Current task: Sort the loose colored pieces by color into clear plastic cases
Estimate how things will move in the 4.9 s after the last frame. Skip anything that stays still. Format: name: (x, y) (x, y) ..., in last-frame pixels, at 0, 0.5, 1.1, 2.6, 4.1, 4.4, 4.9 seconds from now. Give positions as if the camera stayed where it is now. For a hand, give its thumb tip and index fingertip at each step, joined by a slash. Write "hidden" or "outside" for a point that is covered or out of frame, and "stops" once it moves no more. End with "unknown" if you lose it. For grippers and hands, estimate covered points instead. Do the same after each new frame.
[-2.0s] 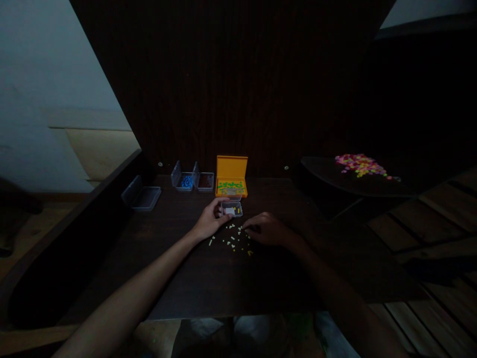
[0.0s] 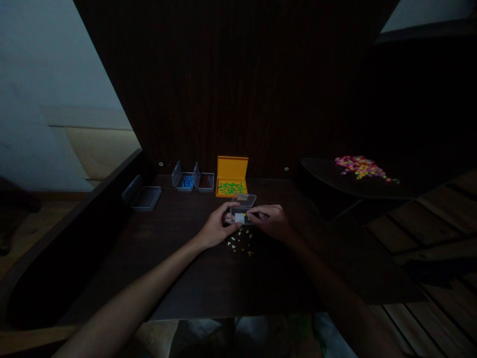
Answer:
left hand: (243, 226)/(241, 207) (249, 232)/(246, 213) (241, 223)/(237, 205) (249, 233)/(246, 213) (249, 234)/(247, 216) (249, 232)/(245, 213) (245, 228)/(242, 210)
right hand: (249, 214)/(247, 216) (246, 221)/(243, 221) (254, 246)/(248, 246) (248, 227)/(248, 226) (245, 226)/(245, 228) (250, 225)/(246, 224) (254, 230)/(249, 228)

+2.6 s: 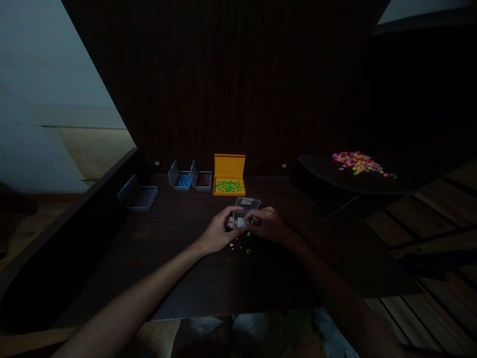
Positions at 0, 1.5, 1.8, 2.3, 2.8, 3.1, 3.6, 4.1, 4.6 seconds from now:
right hand: (246, 224)/(246, 224) (243, 224)/(243, 226) (248, 222)/(244, 222) (252, 228)/(247, 225) (248, 227)/(246, 225) (246, 227)/(239, 221) stops

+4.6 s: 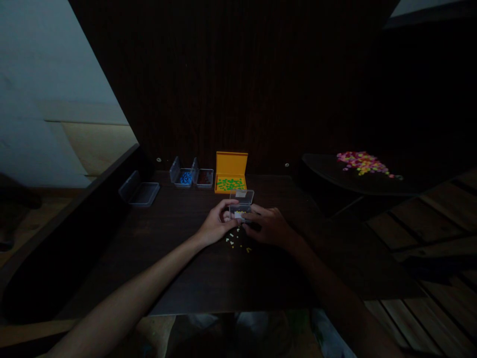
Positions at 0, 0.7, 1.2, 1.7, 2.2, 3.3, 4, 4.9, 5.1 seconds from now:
small clear plastic case with white label: (241, 208) (236, 205) (237, 204) (236, 204) (237, 205) (248, 215) (242, 209) stops
left hand: (243, 222)/(239, 204) (238, 215)/(234, 199) (239, 216)/(234, 200) (238, 216)/(234, 200) (239, 217)/(235, 201) (251, 234)/(248, 214) (244, 224)/(240, 206) stops
right hand: (245, 225)/(241, 217) (237, 252)/(236, 252) (235, 249)/(235, 251) (238, 250)/(235, 249) (238, 237)/(237, 239) (243, 226)/(240, 226) (245, 248)/(240, 243) (245, 247)/(238, 250) (244, 248)/(237, 249)

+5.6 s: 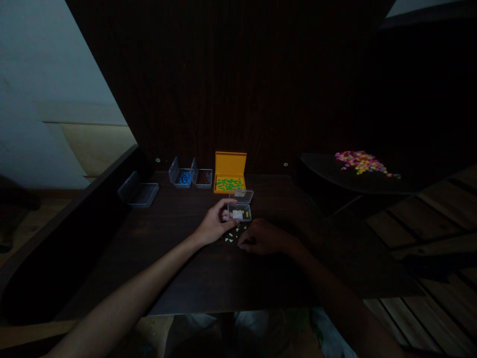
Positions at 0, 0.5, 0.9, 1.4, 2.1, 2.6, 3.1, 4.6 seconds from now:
small clear plastic case with white label: (240, 208) (241, 211) (246, 214) (245, 213) (240, 209) (244, 213) (248, 216) (240, 210)
left hand: (242, 222)/(238, 205) (244, 226)/(240, 207) (248, 233)/(245, 213) (246, 231)/(244, 211) (242, 224)/(238, 206) (246, 230)/(242, 210) (248, 235)/(246, 215) (240, 225)/(238, 206)
right hand: (243, 248)/(238, 250) (245, 222)/(244, 222) (244, 226)/(241, 227) (249, 225)/(246, 225) (251, 252)/(244, 251) (250, 228)/(248, 225) (249, 230)/(244, 226) (251, 257)/(248, 256)

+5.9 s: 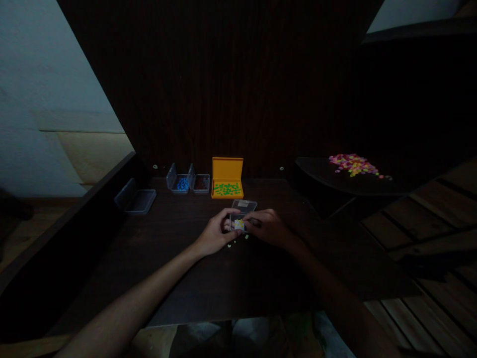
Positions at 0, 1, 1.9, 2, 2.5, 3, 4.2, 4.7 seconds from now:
small clear plastic case with white label: (241, 217) (236, 211) (235, 207) (234, 207) (202, 183) (148, 166) (158, 179) (159, 178)
left hand: (243, 233)/(240, 214) (236, 224)/(224, 211) (230, 219)/(232, 218) (229, 220)/(231, 220) (207, 197)/(207, 197) (161, 176)/(161, 177) (165, 188)/(164, 189) (166, 187)/(161, 189)
right hand: (245, 223)/(244, 225) (242, 228)/(247, 194) (242, 220)/(249, 203) (241, 220)/(247, 201) (245, 213)/(248, 201) (243, 215)/(243, 206) (242, 216)/(241, 208) (244, 217)/(241, 209)

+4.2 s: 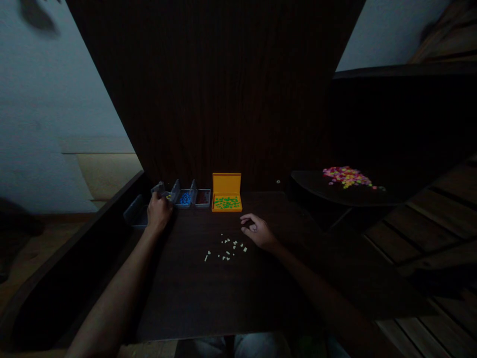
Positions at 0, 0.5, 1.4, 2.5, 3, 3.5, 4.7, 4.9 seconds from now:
larger flat clear plastic case: (136, 214) (136, 214) (149, 217) (230, 207) (229, 212) (222, 208) (234, 217) (234, 218)
left hand: (170, 202)/(169, 204) (170, 202)/(166, 204) (157, 228)/(161, 220) (223, 222)/(226, 215) (226, 227)/(222, 204) (221, 221)/(213, 200) (235, 235)/(229, 212) (237, 237)/(230, 212)
right hand: (242, 229)/(241, 221) (243, 229)/(240, 222) (250, 227)/(241, 221) (237, 226)/(238, 207) (237, 231)/(237, 211) (248, 235)/(246, 231) (244, 221)/(241, 220) (244, 221)/(241, 220)

